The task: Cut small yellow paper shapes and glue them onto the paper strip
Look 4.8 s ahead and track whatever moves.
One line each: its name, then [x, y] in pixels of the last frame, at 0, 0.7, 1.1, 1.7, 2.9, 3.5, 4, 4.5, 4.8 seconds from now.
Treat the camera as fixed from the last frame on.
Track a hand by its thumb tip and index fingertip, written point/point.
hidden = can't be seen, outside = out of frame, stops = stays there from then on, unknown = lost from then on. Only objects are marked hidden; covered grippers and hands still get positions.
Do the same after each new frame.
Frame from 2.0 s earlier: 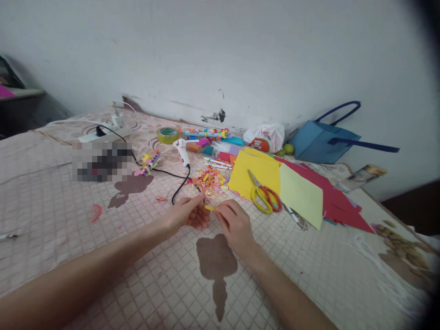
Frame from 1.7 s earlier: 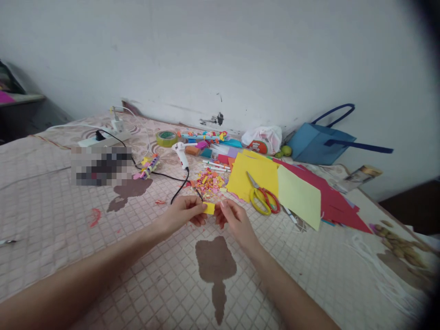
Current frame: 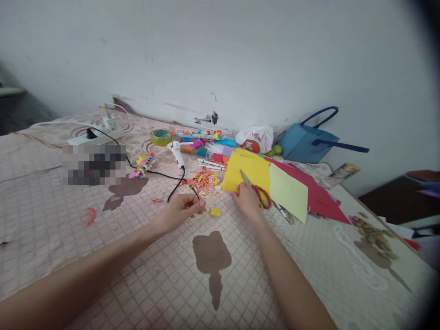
small folded yellow paper piece: [236, 190] [237, 184] [208, 197] [206, 208] [208, 200] [205, 205] stops
left hand: [207, 204]/[203, 212] [207, 206]/[204, 212] [206, 203]/[202, 206] [203, 204]/[203, 203] [208, 205]/[204, 211] [205, 202]/[202, 202] [207, 206]/[202, 212] stops
right hand: [234, 192]/[237, 190] [237, 186]/[238, 185] [208, 204]/[210, 207] [212, 206]/[211, 205] [208, 204]/[210, 209] [204, 209]/[207, 212] [206, 208]/[209, 213] [207, 206]/[208, 213] [209, 204]/[208, 212]

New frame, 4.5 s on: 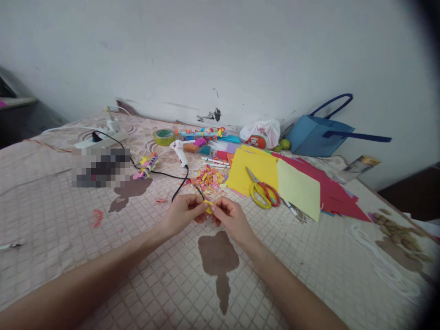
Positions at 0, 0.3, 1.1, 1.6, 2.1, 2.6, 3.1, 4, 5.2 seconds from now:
small folded yellow paper piece: [209, 207] [209, 207] [209, 207] [211, 217] [208, 210] [210, 206] [212, 207] [208, 211] [208, 210]
left hand: [212, 205]/[206, 213] [212, 204]/[206, 212] [213, 207]/[206, 212] [216, 215]/[207, 220] [216, 215]/[209, 219] [216, 213]/[210, 219] [212, 204]/[208, 210] stops

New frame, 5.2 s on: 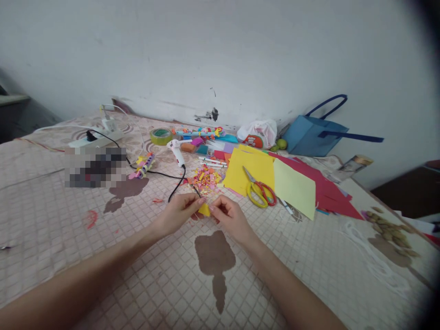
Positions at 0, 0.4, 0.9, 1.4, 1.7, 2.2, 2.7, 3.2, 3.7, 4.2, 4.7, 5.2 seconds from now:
small folded yellow paper piece: [204, 210] [203, 212] [204, 202] [201, 198] [204, 206] [205, 205] [185, 178] [181, 175] [182, 177] [187, 179] stops
scissors with red and yellow handles: [256, 189] [256, 189] [256, 189] [258, 185] [241, 186] [230, 197] [199, 224] [197, 227] [197, 228] [196, 226] stops
left hand: [207, 202]/[203, 213] [206, 203]/[202, 211] [207, 202]/[202, 206] [205, 198]/[199, 203] [208, 205]/[202, 210] [207, 202]/[202, 207] [185, 178]/[186, 179] [181, 175]/[183, 176] [182, 176]/[184, 177] [186, 181]/[187, 182] [187, 183]/[185, 185] [187, 184]/[184, 186]
right hand: [210, 207]/[214, 213] [208, 209]/[212, 215] [243, 188]/[245, 191] [258, 188]/[263, 187] [228, 194]/[231, 196] [211, 207]/[218, 202] [221, 211]/[193, 242] [217, 213]/[190, 248] [218, 213]/[190, 248] [215, 212]/[190, 246] [216, 212]/[195, 241] [216, 213]/[199, 243]

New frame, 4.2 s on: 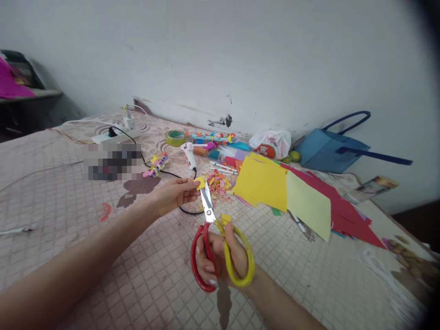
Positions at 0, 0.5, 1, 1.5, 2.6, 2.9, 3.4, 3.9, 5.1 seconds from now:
small folded yellow paper piece: [226, 218] [226, 218] [226, 218] [226, 218] [226, 218] [226, 218] [229, 219] [229, 215] [227, 207]
small folded yellow paper piece: [201, 182] [201, 185] [200, 184] [200, 187] [205, 198] [237, 204] stops
scissors with red and yellow handles: [216, 234] [214, 231] [216, 233] [217, 234] [270, 199] [278, 199] [284, 202] [283, 208] [265, 208]
left hand: [199, 185]/[200, 185] [200, 187]/[198, 189] [200, 188]/[197, 189] [201, 189]/[198, 192] [210, 199]/[204, 201] [236, 202]/[235, 202] [225, 221]/[226, 218] [228, 212]/[226, 213] [208, 176]/[233, 193]
right hand: [228, 219]/[201, 252] [228, 220]/[206, 248] [228, 221]/[209, 251] [228, 222]/[208, 251] [253, 197]/[261, 205] [257, 196]/[262, 204] [255, 196]/[261, 205] [246, 200]/[250, 204] [234, 208]/[241, 209]

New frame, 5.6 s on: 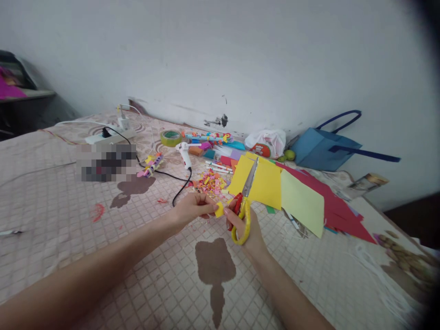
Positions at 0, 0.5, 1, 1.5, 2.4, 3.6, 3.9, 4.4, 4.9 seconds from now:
small folded yellow paper piece: [219, 210] [213, 196] [197, 176] [198, 176] [200, 181] [198, 186] [196, 186] [196, 188] [207, 199]
scissors with red and yellow handles: [242, 204] [241, 206] [213, 231] [210, 233] [213, 232] [211, 235] [211, 236] [210, 236] [247, 209]
left hand: [222, 208]/[216, 210] [214, 196]/[208, 200] [197, 177]/[197, 178] [197, 177]/[197, 178] [202, 185]/[198, 186] [200, 190]/[195, 190] [198, 190]/[194, 190] [197, 193]/[194, 193] [210, 200]/[205, 203]
right hand: [225, 208]/[231, 210] [228, 207]/[226, 211] [223, 221]/[199, 246] [222, 221]/[195, 249] [221, 220]/[200, 243] [219, 225]/[203, 251] stops

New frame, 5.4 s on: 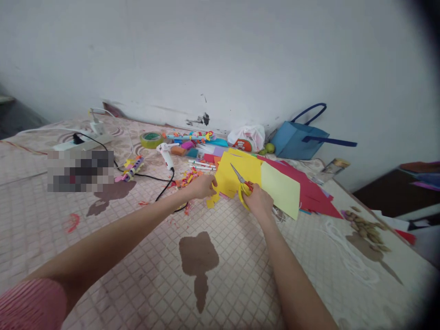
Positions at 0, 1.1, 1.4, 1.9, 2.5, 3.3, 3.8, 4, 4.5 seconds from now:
small folded yellow paper piece: [211, 202] [199, 211] [198, 212] [197, 210] [195, 206] [195, 208] [194, 211] stops
left hand: [214, 195]/[216, 190] [192, 211]/[199, 207] [195, 213]/[199, 215] [198, 211]/[197, 213] [197, 210]/[195, 203] [197, 210]/[191, 214] stops
right hand: [242, 190]/[250, 188] [202, 204]/[203, 211] [201, 203]/[202, 213] [200, 206]/[202, 213] [198, 207]/[200, 213] [202, 203]/[200, 213] [198, 207]/[199, 215] stops

